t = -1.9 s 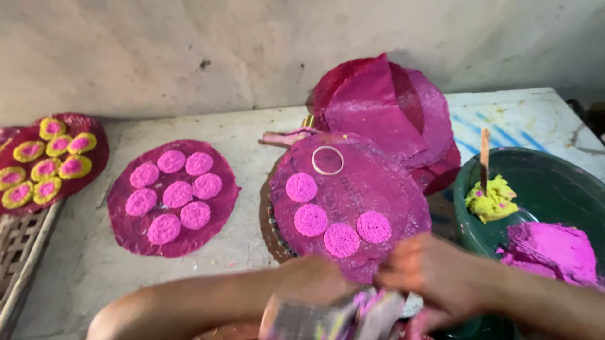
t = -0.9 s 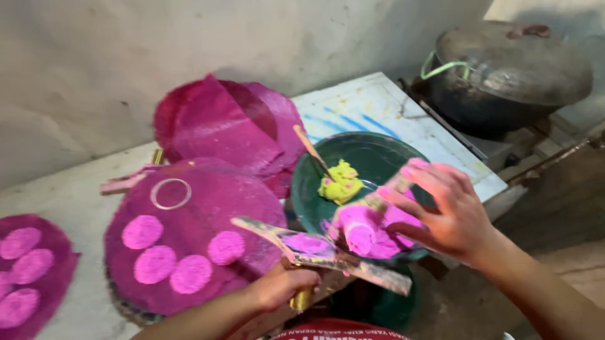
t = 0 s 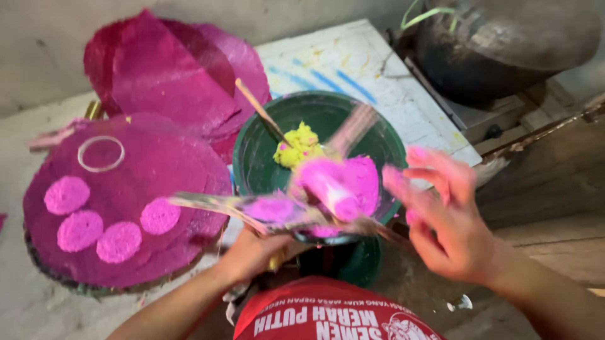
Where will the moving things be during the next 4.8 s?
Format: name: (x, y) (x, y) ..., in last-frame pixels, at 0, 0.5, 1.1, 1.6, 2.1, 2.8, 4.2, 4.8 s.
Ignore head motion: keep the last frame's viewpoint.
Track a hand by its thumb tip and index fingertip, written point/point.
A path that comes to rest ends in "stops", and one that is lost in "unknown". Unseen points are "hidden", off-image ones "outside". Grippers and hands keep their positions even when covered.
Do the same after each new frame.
wooden dough press with brass nozzle: (279, 212) (253, 195) (254, 185) (239, 176) (138, 241) outside (50, 257) (15, 253)
long wooden spatula coated in pink dough: hidden (362, 170) (338, 211) (354, 203) (202, 241) (133, 268) (64, 260) (106, 235)
left hand: (287, 235)/(290, 213) (274, 195)/(246, 171) (275, 179)/(241, 151) (254, 188)/(227, 153) (162, 260)/(123, 209) (20, 252)/outside (63, 268)/(38, 232) (46, 264)/(10, 225)
right hand: (405, 211)/(377, 191) (359, 185)/(356, 177) (344, 221)/(338, 221) (384, 209)/(362, 204) (183, 259)/(173, 245) (150, 273)/(146, 263) (31, 284)/(24, 265) (82, 262)/(70, 242)

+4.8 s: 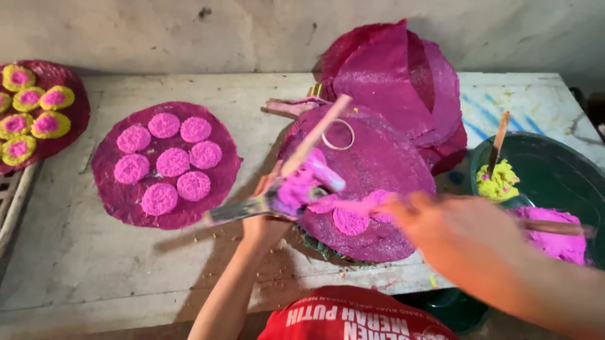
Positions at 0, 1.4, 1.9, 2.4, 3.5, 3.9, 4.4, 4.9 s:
wooden dough press with brass nozzle: (288, 194) (321, 205) (372, 180) (505, 191) (450, 299) (344, 263) (401, 205) (393, 185)
long wooden spatula coated in pink dough: (444, 214) (398, 222) (389, 217) (461, 241) (554, 250) stops
round magenta mesh sheet: (357, 179) (357, 179) (357, 179) (357, 179) (357, 179) (357, 179) (344, 174) (330, 165)
left hand: (310, 212)/(289, 170) (330, 216)/(326, 177) (372, 184)/(373, 154) (504, 192)/(494, 139) (438, 308)/(430, 276) (339, 288)/(351, 258) (284, 138)/(283, 136) (295, 223)/(283, 205)
right hand: (417, 229)/(391, 207) (386, 236)/(366, 207) (430, 247)/(428, 218) (543, 275)/(536, 247) outside/(520, 300) (407, 295)/(372, 257) (389, 248)/(373, 231) (393, 235)/(376, 208)

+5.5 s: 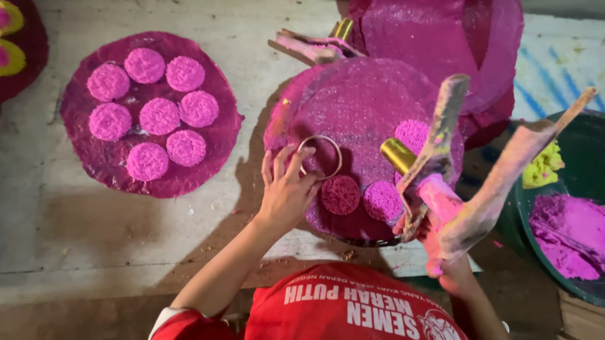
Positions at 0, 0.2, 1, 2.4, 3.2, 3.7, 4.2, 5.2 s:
wooden dough press with brass nozzle: (440, 194) (406, 185) (359, 143) (349, 133) (401, 112) (454, 129) (426, 132) (353, 95)
thin white ring mold: (320, 157) (326, 157) (320, 168) (320, 168) (319, 161) (330, 151) (338, 122) (328, 127)
left hand: (318, 188)/(321, 173) (315, 156)/(312, 116) (248, 102)/(266, 86) (256, 72)/(280, 68) (301, 170)/(296, 132) (326, 180)/(322, 116) (344, 108)/(335, 59) (260, 47)/(285, 60)
right hand: (446, 266)/(414, 212) (442, 239)/(407, 214) (410, 143)/(382, 166) (394, 138)/(391, 171) (446, 141)/(408, 157) (517, 168)/(439, 151) (480, 158)/(422, 165) (387, 104)/(408, 129)

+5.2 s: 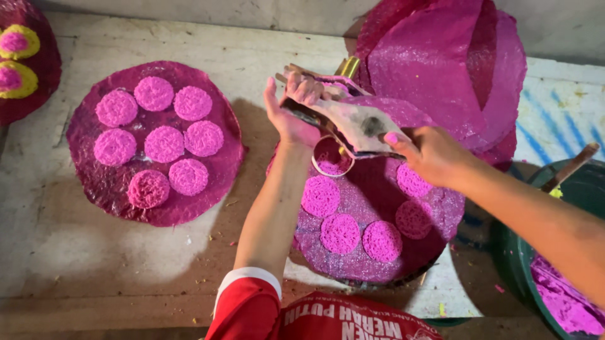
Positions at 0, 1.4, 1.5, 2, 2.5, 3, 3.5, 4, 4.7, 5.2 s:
wooden dough press with brass nozzle: (354, 127) (355, 111) (359, 108) (419, 113) (500, 235) (404, 254) (375, 295) (253, 296) (223, 276) (227, 270)
thin white ring mold: (333, 156) (333, 156) (333, 156) (335, 160) (311, 168) (221, 273) (223, 299) hidden hidden hidden
pink dough noodle disc: (332, 158) (332, 158) (332, 158) (332, 158) (332, 158) (332, 158) (332, 158) (332, 158) (319, 156) (343, 153)
left hand: (268, 81)/(290, 94) (270, 56)/(302, 61) (277, 74)/(315, 83) (326, 166)/(324, 126) (319, 193)/(281, 136) (238, 284)/(202, 241) (236, 298)/(206, 259) (256, 318)/(247, 283) (235, 288)/(232, 273) (236, 283)/(232, 265)
right hand: (387, 137)/(409, 162) (390, 119)/(384, 126) (395, 119)/(387, 133) (456, 152)/(420, 163) (506, 280)/(458, 257) (411, 294)/(389, 322) (386, 336)/outside (291, 310)/(287, 298) (314, 167)/(329, 141) (343, 156)/(351, 144)

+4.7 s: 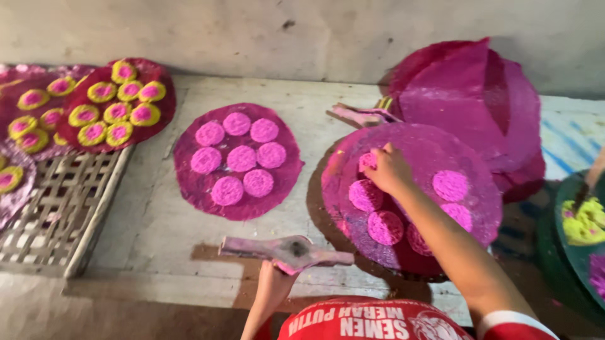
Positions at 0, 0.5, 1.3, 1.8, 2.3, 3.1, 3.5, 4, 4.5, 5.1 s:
wooden dough press with brass nozzle: (293, 253) (296, 250) (334, 260) (520, 306) outside outside outside outside outside (591, 333)
pink dough noodle disc: (369, 162) (390, 157) outside hidden hidden hidden hidden hidden hidden hidden
left hand: (303, 265)/(300, 251) (303, 262)/(299, 246) (357, 271)/(359, 264) (509, 316)/(510, 295) outside outside outside outside outside (587, 308)/(592, 276)
right hand: (365, 171)/(377, 150) (391, 159)/(397, 148) outside outside outside outside outside outside outside outside

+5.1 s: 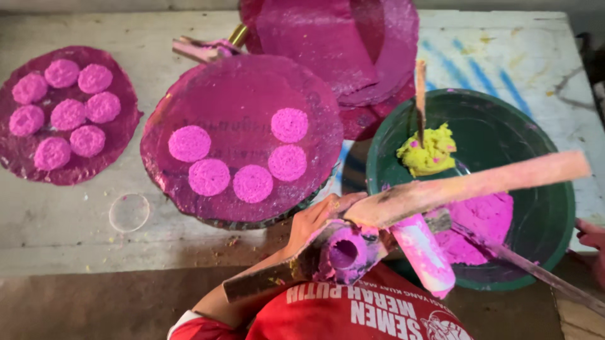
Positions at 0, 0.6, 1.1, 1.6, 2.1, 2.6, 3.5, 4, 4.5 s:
wooden dough press with brass nozzle: (347, 249) (284, 226) (257, 215) (355, 144) (378, 141) (339, 124) (139, 195) (127, 182) (138, 173)
wooden-handled spoon with yellow dough: (421, 102) (421, 102) (430, 149) (458, 156) (421, 188) (487, 206) (181, 203) (133, 191) (118, 183)
left hand: (352, 227)/(360, 197) (300, 208)/(303, 188) (293, 201)/(295, 182) (371, 165)/(373, 154) (392, 158)/(387, 139) (351, 143)/(342, 114) (159, 202)/(137, 162) (147, 197)/(127, 160) (149, 178)/(134, 139)
right hand: (575, 231)/(565, 214) (494, 155)/(486, 146) (449, 149)/(452, 151) (480, 177)/(474, 164) (433, 202)/(428, 185) (511, 236)/(493, 221) (212, 226)/(179, 189) (137, 211)/(123, 192) (117, 196)/(108, 175)

